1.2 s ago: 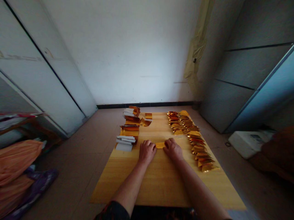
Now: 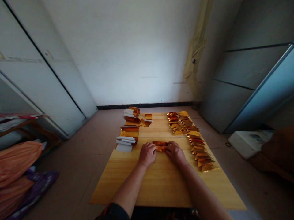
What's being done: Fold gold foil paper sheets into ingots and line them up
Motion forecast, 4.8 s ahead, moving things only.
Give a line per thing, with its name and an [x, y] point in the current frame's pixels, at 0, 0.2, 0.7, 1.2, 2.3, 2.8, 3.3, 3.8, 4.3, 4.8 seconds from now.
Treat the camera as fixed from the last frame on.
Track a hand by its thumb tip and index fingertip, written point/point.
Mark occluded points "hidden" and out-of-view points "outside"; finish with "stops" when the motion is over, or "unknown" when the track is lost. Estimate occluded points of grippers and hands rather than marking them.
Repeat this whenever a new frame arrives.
right hand: [167, 150]/[164, 150] [167, 150]/[165, 151] [168, 146]/[169, 148] [167, 145]/[169, 147] [168, 145]/[167, 146] [161, 147]/[166, 144] [166, 147]/[168, 146] [171, 147]/[168, 146] [168, 147]/[168, 146] [168, 148]/[166, 148]

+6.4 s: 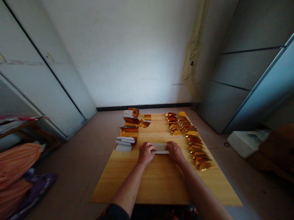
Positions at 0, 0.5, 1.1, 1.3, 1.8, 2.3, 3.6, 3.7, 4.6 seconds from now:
left hand: [153, 152]/[156, 151] [151, 158]/[157, 153] [157, 153]/[160, 155] [158, 156]/[161, 155] [159, 158]/[162, 154] [157, 158]/[160, 157] [157, 160]/[161, 157] [159, 162]/[162, 158] [159, 158]/[161, 157]
right hand: [171, 150]/[166, 150] [169, 157]/[166, 152] [169, 153]/[165, 144] [168, 153]/[164, 143] [164, 148]/[163, 144] [164, 154]/[160, 151] [165, 159]/[164, 155] [165, 158]/[164, 155] [164, 155]/[164, 154]

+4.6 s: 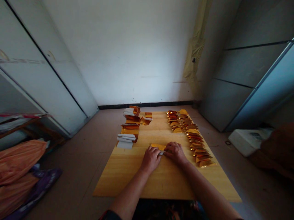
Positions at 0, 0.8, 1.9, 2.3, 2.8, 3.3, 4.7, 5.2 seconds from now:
left hand: [160, 155]/[162, 153] [157, 156]/[160, 155] [158, 158]/[162, 155] [158, 159]/[162, 156] [159, 158]/[162, 156] [157, 161]/[161, 157] [154, 150]/[157, 148] [153, 151]/[157, 151]
right hand: [164, 152]/[164, 151] [164, 150]/[165, 151] [165, 150]/[166, 150] [167, 149]/[165, 150] [165, 150]/[166, 150] [167, 151]/[165, 150] [158, 156]/[156, 158] [158, 155]/[157, 156]

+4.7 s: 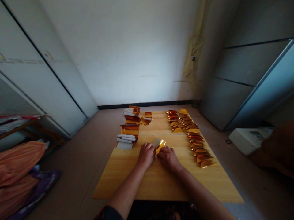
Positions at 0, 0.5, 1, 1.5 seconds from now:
left hand: [154, 150]/[157, 149] [153, 152]/[157, 152] [155, 156]/[156, 153] [155, 157]/[157, 153]

